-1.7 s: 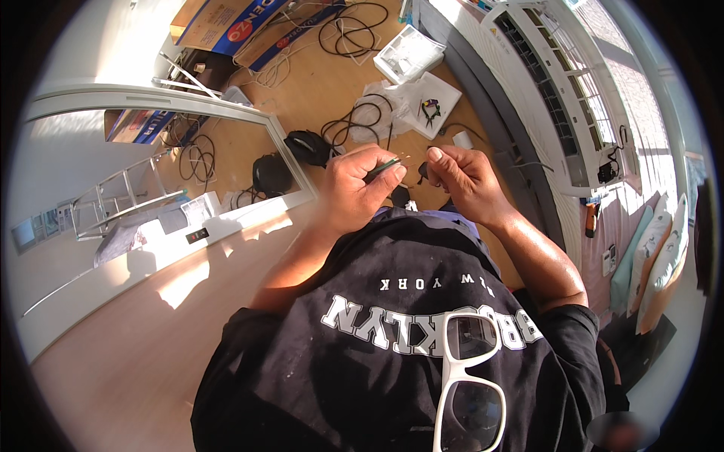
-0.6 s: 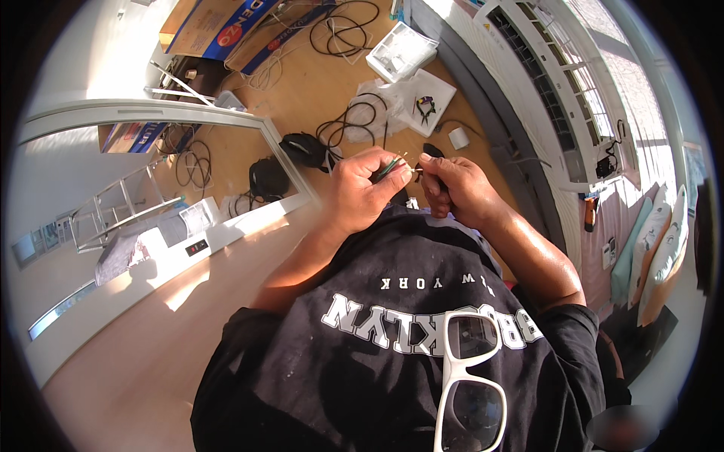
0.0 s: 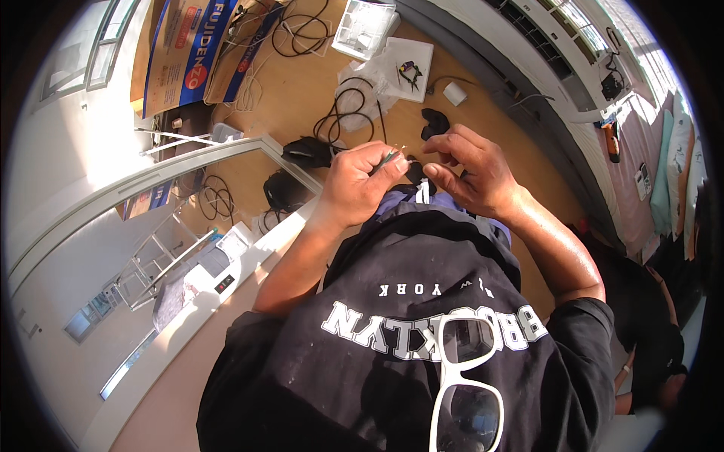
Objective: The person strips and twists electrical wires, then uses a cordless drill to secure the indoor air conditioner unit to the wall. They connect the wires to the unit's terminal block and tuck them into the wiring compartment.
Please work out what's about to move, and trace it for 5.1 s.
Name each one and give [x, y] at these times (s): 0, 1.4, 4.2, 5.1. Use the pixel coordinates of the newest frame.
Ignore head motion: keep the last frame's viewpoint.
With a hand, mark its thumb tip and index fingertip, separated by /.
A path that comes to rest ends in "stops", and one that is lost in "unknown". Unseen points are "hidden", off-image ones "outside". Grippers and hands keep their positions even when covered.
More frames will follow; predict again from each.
long black electrical cable: [386, 160] [566, 136] [381, 67] [330, 131]
left hand: [405, 167]/[401, 168] [565, 138]/[558, 135] [137, 102]/[139, 108] [361, 162]/[333, 156]
right hand: [426, 164]/[428, 159] [575, 134]/[571, 139] [487, 152]/[489, 156] [274, 53]/[261, 73]

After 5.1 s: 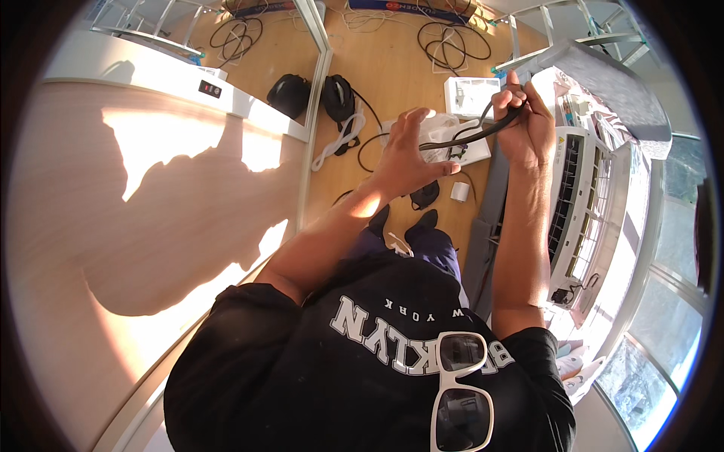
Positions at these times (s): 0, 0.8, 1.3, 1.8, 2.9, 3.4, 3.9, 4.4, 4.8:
long black electrical cable: [475, 136] [473, 126] [485, 160] [472, 173] [466, 268] [492, 283] [471, 301] [502, 306] [540, 315]
left hand: [459, 170]/[442, 142] [434, 163]/[433, 187] [452, 200]/[449, 222] [466, 244]/[469, 258] [394, 227]/[377, 232] [382, 254]/[366, 251] [453, 252]/[451, 246] [503, 297]/[507, 292] [530, 297]/[531, 292]
right hand: [529, 82]/[510, 72] [540, 90]/[501, 78] [541, 107]/[516, 96] [496, 175]/[484, 187] [509, 245]/[499, 240] [513, 278]/[508, 273] [494, 329]/[492, 324] [514, 309]/[512, 295] [549, 335]/[549, 330]

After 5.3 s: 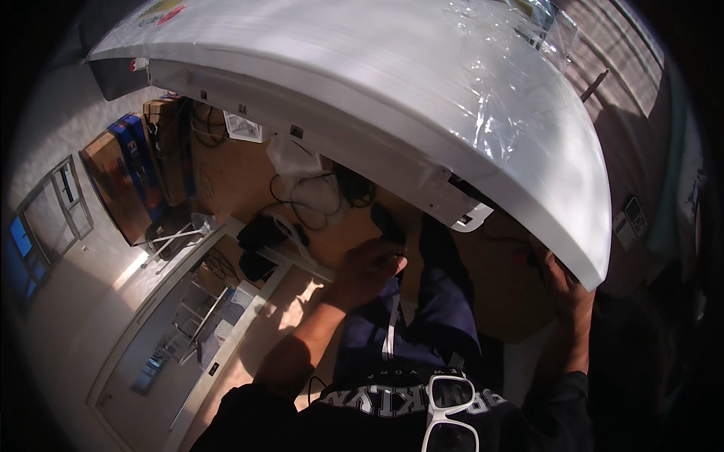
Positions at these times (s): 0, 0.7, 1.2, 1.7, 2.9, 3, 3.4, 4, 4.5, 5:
long black electrical cable: [403, 254] [477, 263] [399, 238] [356, 180] [202, 197] [189, 86] [435, 206] [288, 129] [381, 106] [353, 161]
left hand: [405, 263]/[402, 250] [463, 289]/[460, 260] [396, 212]/[403, 183] [446, 164]/[448, 147] [258, 247]/[235, 204] [256, 244]/[238, 196] [463, 178]/[484, 147] [288, 232]/[289, 227] [399, 207]/[390, 172] [286, 295]/[283, 295]
right hand: [544, 240]/[547, 219] [488, 168]/[483, 159] [493, 217]/[484, 208] [393, 163]/[396, 153] [457, 210]/[460, 205] [451, 220]/[453, 218] [437, 232]/[451, 212] [443, 173]/[448, 163] [460, 269]/[462, 268] [421, 169]/[423, 164]

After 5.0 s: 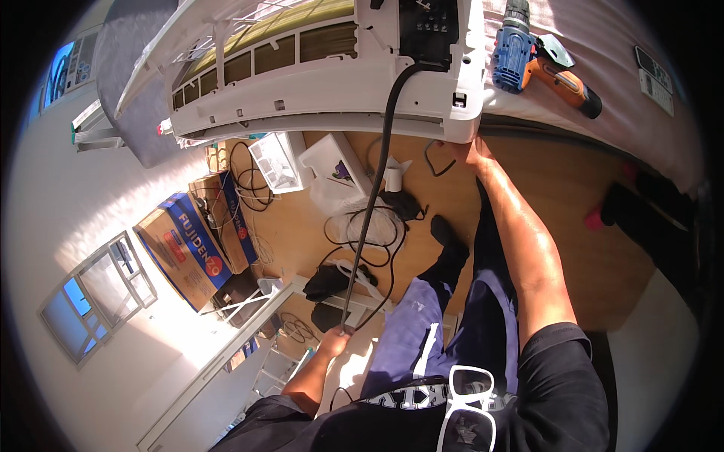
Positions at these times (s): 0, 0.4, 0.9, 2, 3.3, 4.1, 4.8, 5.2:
long black electrical cable: [381, 164] [255, 148] [503, 222] [183, 180] [339, 178] [391, 91] [322, 185] [207, 167]
left hand: [352, 329]/[350, 330] [225, 308]/[236, 308] [415, 82]/[401, 36] [214, 317]/[215, 302] [277, 340]/[283, 343] [418, 129]/[407, 105] [276, 330]/[275, 323] [117, 361]/[119, 321]
right hand: [447, 144]/[448, 141] [468, 143]/[470, 142] [536, 327]/[541, 322] [482, 168]/[488, 168] [465, 139]/[466, 139] [528, 315]/[535, 309] [452, 134]/[457, 127] [478, 165]/[482, 161]

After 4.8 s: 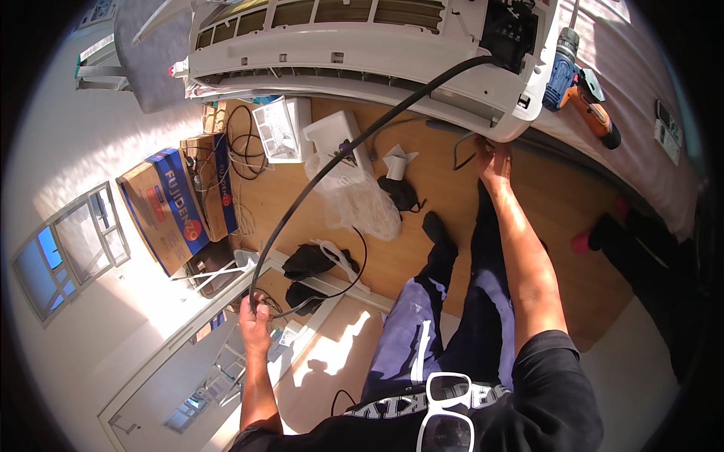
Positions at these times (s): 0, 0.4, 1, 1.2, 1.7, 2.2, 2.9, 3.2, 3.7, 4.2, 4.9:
long black electrical cable: [339, 156] [236, 103] [398, 115] [405, 141] [363, 144] [344, 57] [396, 154] [336, 127] [438, 9] [504, 95] [534, 55]
left hand: [262, 305]/[261, 297] [84, 328]/[92, 274] [443, 174]/[434, 158] [395, 249]/[390, 247] [270, 288]/[273, 290] [355, 121]/[364, 94] [364, 291]/[364, 295] [316, 292]/[313, 275] [482, 43]/[507, 30] [509, 74]/[522, 55] [528, 74]/[527, 49]
right hand: [474, 134]/[480, 129] [490, 169]/[494, 167] [511, 293]/[515, 289] [507, 212]/[520, 197] [476, 135]/[477, 131] [509, 259]/[513, 262] [474, 151]/[482, 135] [474, 142]/[476, 141] [514, 275]/[517, 278] [524, 186]/[533, 166] [545, 61]/[536, 56]

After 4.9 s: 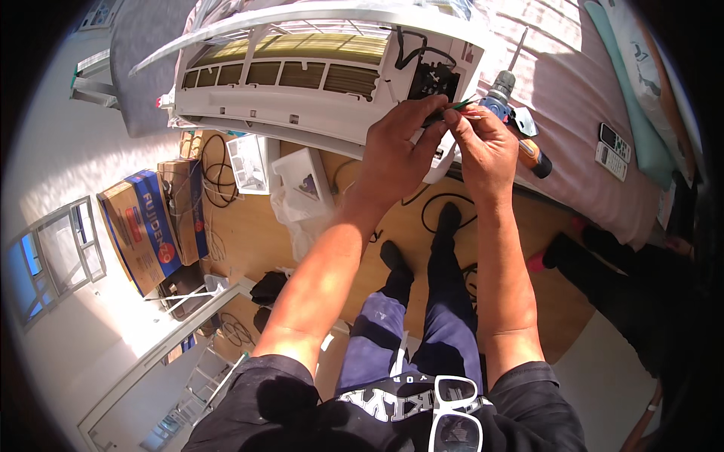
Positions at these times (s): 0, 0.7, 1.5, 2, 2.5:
long black electrical cable: [446, 108] [408, 91] [413, 77] [415, 74] [422, 95]
blue and orange cordless drill: [509, 119] [509, 119] [496, 110] [575, 128] [682, 260]
left hand: [440, 125]/[440, 104] [419, 95]/[415, 91] [416, 83]/[412, 77] [414, 85]/[414, 81] [417, 96]/[414, 91]
right hand: [453, 113]/[449, 109] [483, 103]/[483, 94] [512, 139]/[513, 103] [571, 153]/[579, 118] [666, 208]/[667, 176]

